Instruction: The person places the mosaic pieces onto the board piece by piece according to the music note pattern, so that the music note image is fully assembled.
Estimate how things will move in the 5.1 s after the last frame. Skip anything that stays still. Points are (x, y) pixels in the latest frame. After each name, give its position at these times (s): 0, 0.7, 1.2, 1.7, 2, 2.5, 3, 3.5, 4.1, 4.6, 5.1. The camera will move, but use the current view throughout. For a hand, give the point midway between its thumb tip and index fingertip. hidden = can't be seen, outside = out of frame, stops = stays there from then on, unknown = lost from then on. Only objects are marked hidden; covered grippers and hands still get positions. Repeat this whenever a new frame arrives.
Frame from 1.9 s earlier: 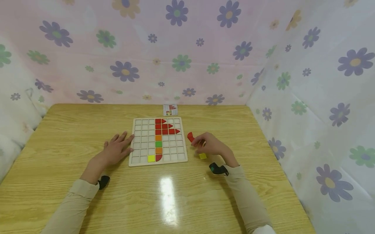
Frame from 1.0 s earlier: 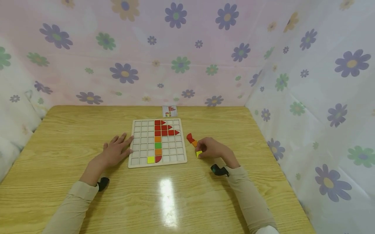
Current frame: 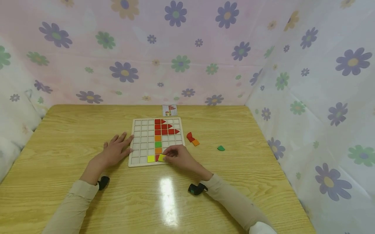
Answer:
yellow square tile: (162, 158) (154, 154) (152, 148) (151, 150) stops
right hand: (166, 158) (159, 155) (156, 148) (155, 150) (154, 151) (154, 152) (156, 149) (177, 133) (192, 135) stops

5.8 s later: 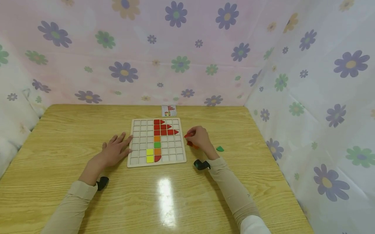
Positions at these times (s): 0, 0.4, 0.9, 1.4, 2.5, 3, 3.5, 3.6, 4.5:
red quarter-circle tile: (187, 135) (186, 135) (173, 139) (159, 144) (149, 144) stops
right hand: (190, 136) (189, 134) (176, 139) (161, 144) (151, 145) stops

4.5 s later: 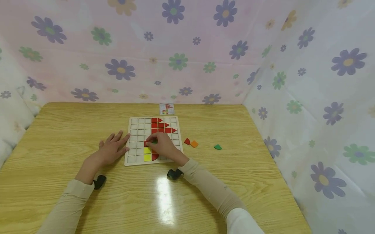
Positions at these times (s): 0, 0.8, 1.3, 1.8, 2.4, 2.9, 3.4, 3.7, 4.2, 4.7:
red quarter-circle tile: (187, 141) (187, 141) (187, 141) (186, 139) (184, 139) (181, 138) (170, 141) (162, 148) (155, 151) (149, 148)
right hand: (149, 144) (180, 130) (190, 143) (188, 142) (187, 141) (184, 141) (172, 141) (164, 148) (157, 152) (152, 147)

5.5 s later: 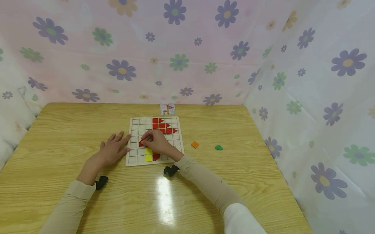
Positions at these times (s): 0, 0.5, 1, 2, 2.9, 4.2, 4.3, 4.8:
right hand: (144, 142) (144, 142) (144, 143) (144, 144) (172, 139) (195, 145) stops

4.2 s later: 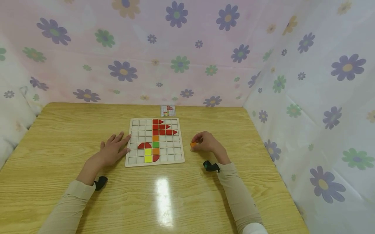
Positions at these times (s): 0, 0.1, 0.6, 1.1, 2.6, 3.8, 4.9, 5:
orange square tile: (193, 145) (193, 145) (194, 146) (190, 149) (154, 156) (144, 150) (140, 152) (140, 152)
right hand: (195, 146) (195, 147) (196, 148) (193, 150) (157, 156) (147, 150) (143, 151) (143, 151)

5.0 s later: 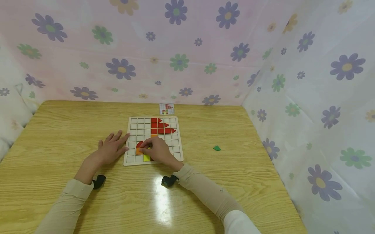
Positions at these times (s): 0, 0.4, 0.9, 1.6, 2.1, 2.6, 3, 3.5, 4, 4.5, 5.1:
green quarter-circle tile: (217, 148) (217, 148) (217, 148) (217, 148) (216, 147) (216, 146) (207, 146) (189, 149) (171, 158) (161, 160) (148, 159)
right hand: (142, 150) (142, 151) (143, 151) (158, 146) (206, 142) (219, 146) (209, 148) (191, 148) (175, 160) (162, 162) (149, 158)

